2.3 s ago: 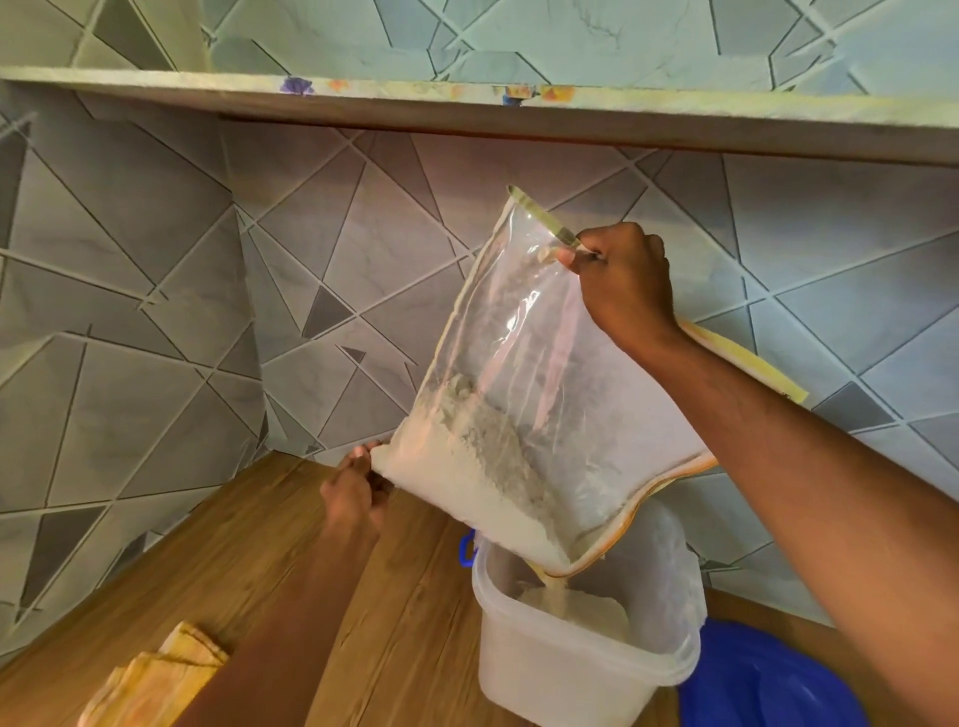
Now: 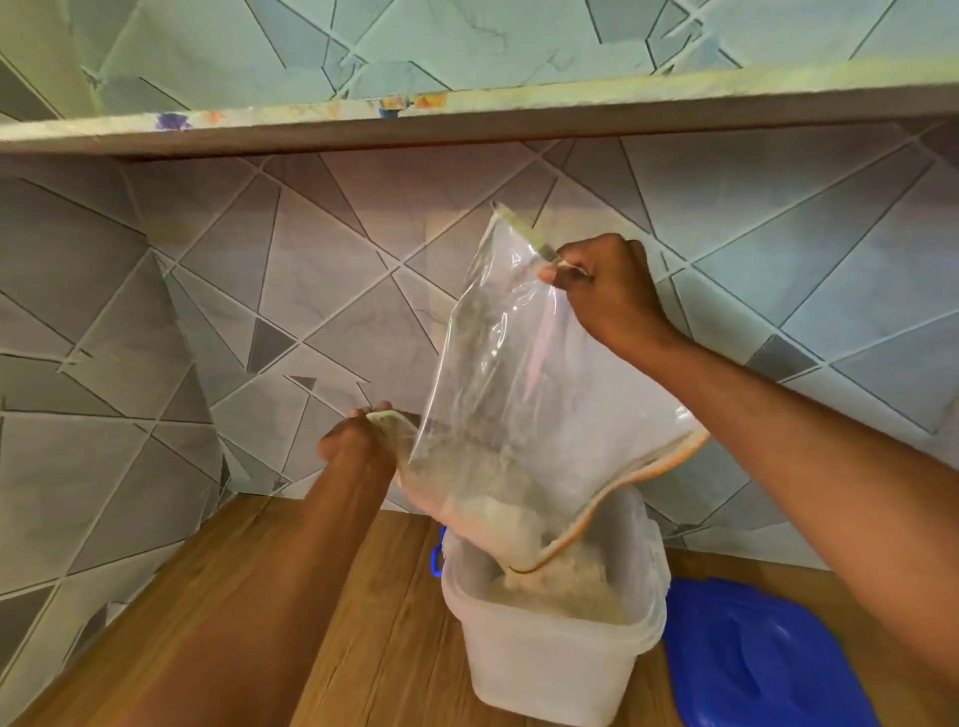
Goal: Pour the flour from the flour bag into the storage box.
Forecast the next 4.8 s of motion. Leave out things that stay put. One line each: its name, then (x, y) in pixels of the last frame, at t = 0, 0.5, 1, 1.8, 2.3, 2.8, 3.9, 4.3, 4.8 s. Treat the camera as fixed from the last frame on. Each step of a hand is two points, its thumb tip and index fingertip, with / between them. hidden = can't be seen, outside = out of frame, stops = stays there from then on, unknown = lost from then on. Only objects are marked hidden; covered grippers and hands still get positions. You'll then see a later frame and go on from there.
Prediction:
clear zippered flour bag with printed back: (539, 397) (560, 384) (570, 383) (574, 384) (566, 387) (557, 391) (561, 365) (581, 351) (573, 369)
right hand: (544, 263)/(572, 293) (568, 235)/(585, 270) (614, 240)/(617, 270) (636, 252)/(630, 278) (627, 254)/(628, 283) (620, 255)/(641, 295) (624, 246)/(655, 282) (637, 240)/(667, 275) (620, 248)/(656, 276)

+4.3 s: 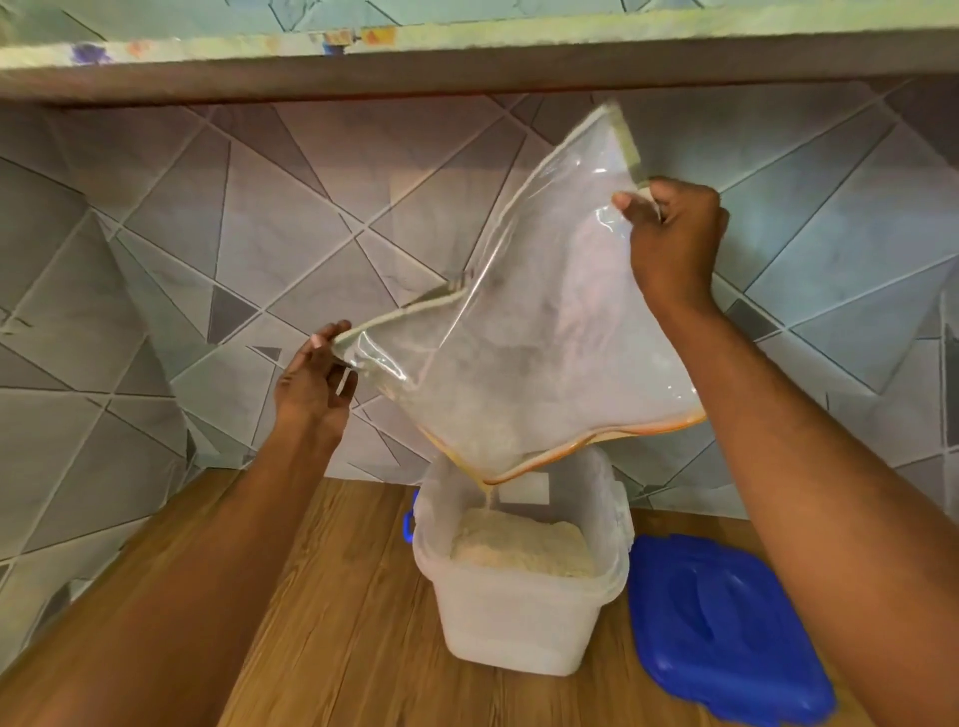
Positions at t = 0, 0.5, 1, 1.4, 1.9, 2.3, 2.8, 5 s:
clear zippered flour bag with printed back: (547, 315) (539, 332) (524, 338) (513, 326) (507, 337) (505, 348) (505, 329) (297, 430)
left hand: (336, 340)/(345, 330) (318, 346)/(332, 346) (308, 348)/(319, 349) (302, 355)/(312, 355) (306, 364)/(321, 363) (310, 371)/(315, 372) (303, 384)/(309, 386) (153, 422)/(156, 458)
right hand: (603, 199)/(633, 236) (586, 206)/(622, 237) (568, 222)/(610, 256) (558, 218)/(599, 248) (538, 202)/(567, 236) (516, 212)/(535, 242) (540, 197)/(537, 207) (353, 371)/(371, 359)

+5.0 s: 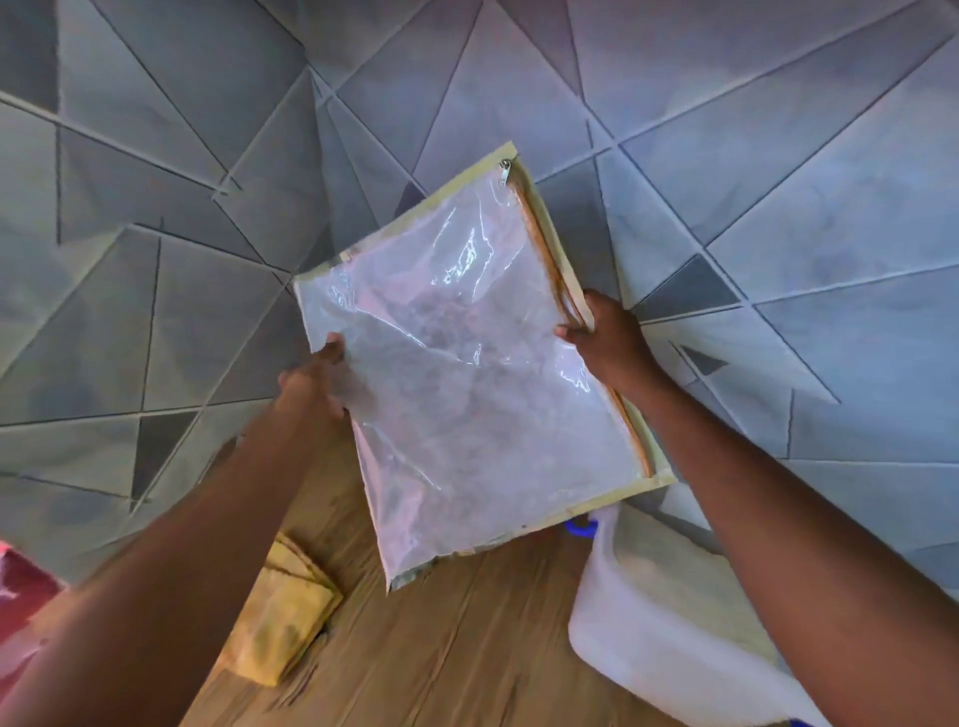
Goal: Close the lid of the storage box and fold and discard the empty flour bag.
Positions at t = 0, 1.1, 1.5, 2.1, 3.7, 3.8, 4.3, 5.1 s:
clear zippered flour bag with printed back: (465, 367) (405, 500) (379, 492) stops
translucent plastic storage box: (682, 622) (682, 622) (682, 622) (682, 622) (682, 622) (682, 622) (693, 657) (676, 656)
blue plastic lid: outside outside outside outside (912, 578) (823, 561) (736, 540) (707, 541)
left hand: (342, 326)/(332, 358) (338, 473)/(305, 468) (438, 419)/(436, 410) outside (706, 498)/(676, 480) (672, 493)/(637, 491) (644, 499)/(660, 508) (665, 514)/(633, 485)
right hand: (555, 326)/(574, 314) (455, 418)/(456, 400) (524, 421)/(532, 418) outside outside outside (864, 502)/(835, 496) (804, 476)/(812, 491)

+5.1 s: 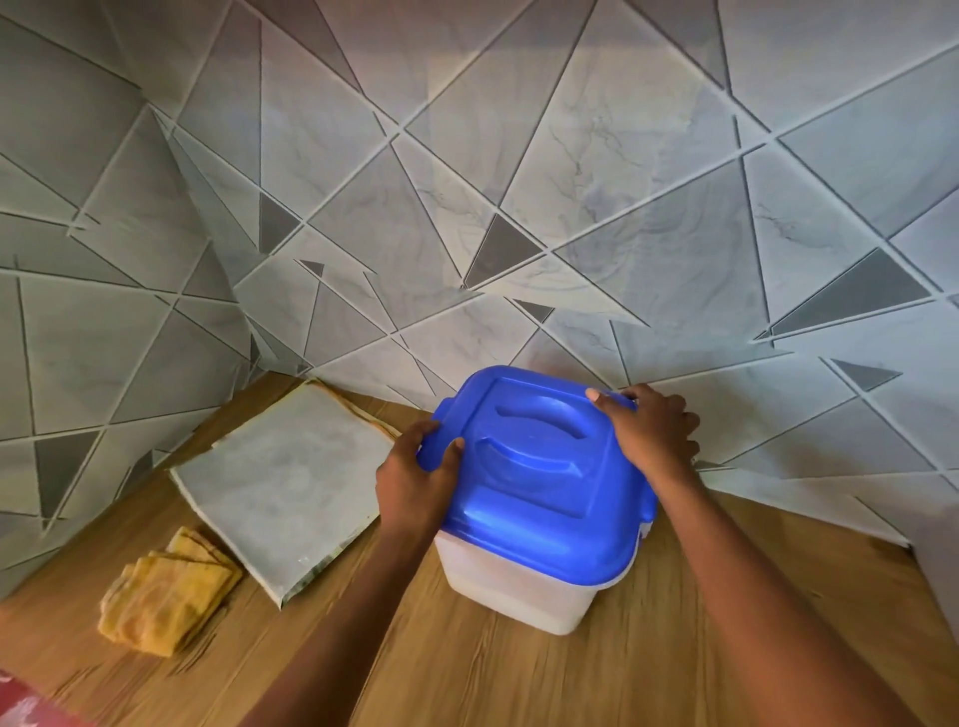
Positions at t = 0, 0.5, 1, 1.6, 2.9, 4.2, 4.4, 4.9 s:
translucent plastic storage box: (524, 570) (524, 570) (524, 570) (524, 570) (517, 571) (556, 518) (566, 508) (566, 508)
blue plastic lid: (536, 465) (536, 465) (537, 463) (540, 464) (543, 465) (573, 418) stops
left hand: (455, 438)/(437, 420) (461, 433)/(437, 415) (461, 430)/(430, 416) (463, 433)/(429, 413) (465, 430)/(444, 437) (499, 414)/(474, 390) (467, 460)/(461, 453) (334, 514)/(340, 505)
right hand: (590, 390)/(616, 404) (619, 401)/(632, 446) (617, 443)/(647, 481) (621, 442)/(638, 463) (606, 441)/(654, 460) (643, 445)/(677, 448) (600, 509)/(623, 516) (411, 544)/(413, 536)

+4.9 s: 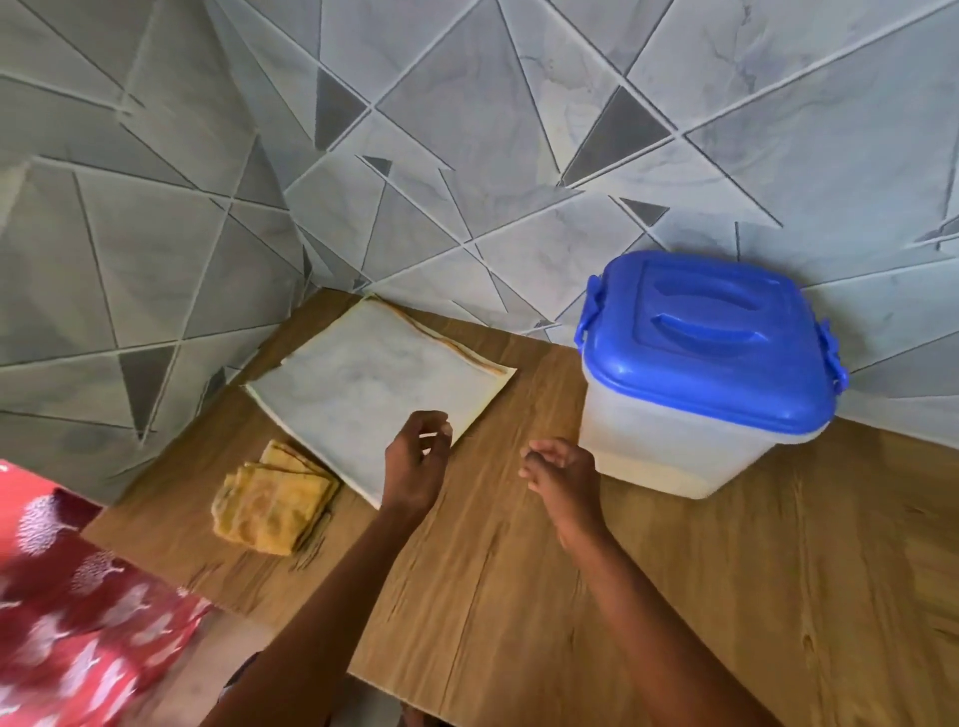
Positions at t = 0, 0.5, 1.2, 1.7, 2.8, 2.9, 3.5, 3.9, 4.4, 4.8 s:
clear zippered flour bag with printed back: (375, 390) (375, 390) (371, 392) (407, 412) (426, 425) (430, 428) (432, 408) (438, 455) (398, 582) (292, 681)
left hand: (445, 428)/(448, 420) (294, 406)/(283, 396) (268, 339)/(273, 341) (370, 459)/(379, 445) (395, 394)/(391, 377) (392, 398)/(389, 380) (359, 419)/(374, 414) (336, 509)/(377, 490) outside/(316, 615) outside/(199, 710)
right hand: (525, 458)/(525, 450) (430, 442)/(444, 438) (441, 458)/(441, 449) (479, 419)/(447, 441) (466, 438)/(476, 429) (469, 437)/(478, 422) (459, 460)/(460, 441) (465, 513)/(473, 481) (458, 647)/(448, 586) (359, 723)/(336, 641)

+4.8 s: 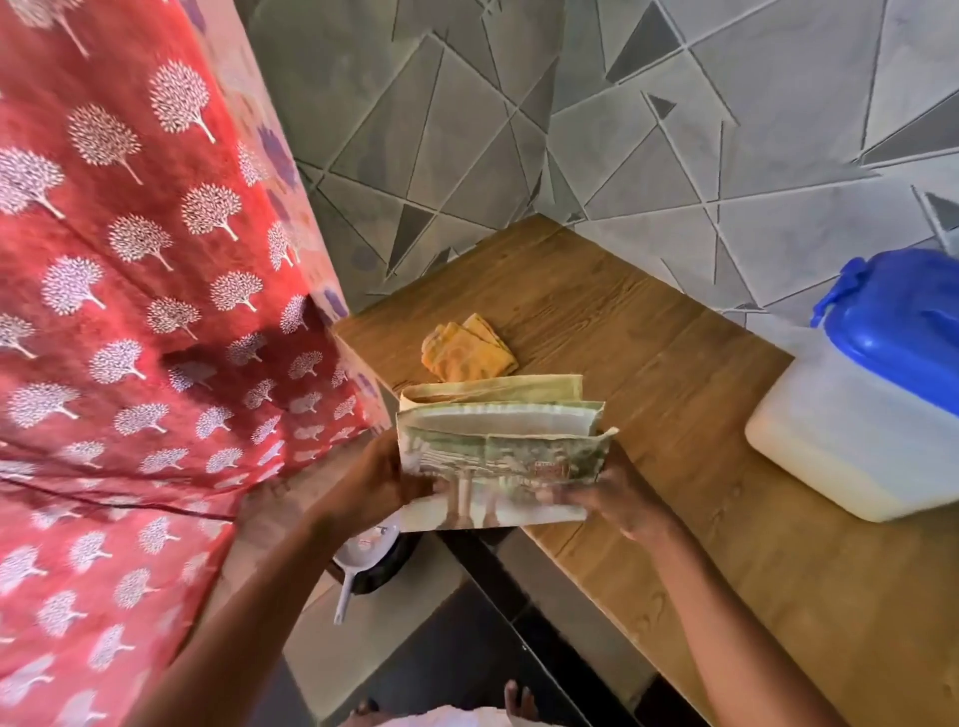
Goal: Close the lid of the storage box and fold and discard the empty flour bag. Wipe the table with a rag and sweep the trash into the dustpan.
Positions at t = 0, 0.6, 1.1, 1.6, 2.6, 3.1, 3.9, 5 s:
clear zippered flour bag with printed back: (498, 454) (327, 483) (388, 513) (407, 504) (383, 520) hidden hidden hidden
yellow rag: (468, 351) (468, 351) (468, 351) (468, 351) (468, 351) (468, 351) (468, 351) (584, 285)
lavender plastic dustpan: (364, 552) (364, 552) (364, 552) (366, 543) (323, 533) (334, 529) (331, 488) (397, 460)
left hand: (447, 481)/(448, 432) (266, 494)/(279, 480) (313, 572)/(315, 565) (354, 593)/(348, 591) (309, 585)/(312, 580) (312, 567)/(306, 579) (276, 547)/(264, 563) (362, 481)/(351, 484)
right hand: (541, 500)/(539, 441) (364, 498)/(366, 465) (398, 527)/(404, 508) (412, 519)/(424, 503) (372, 535)/(375, 533) (380, 534)/(377, 530) (382, 459)/(374, 452) (591, 304)/(592, 286)

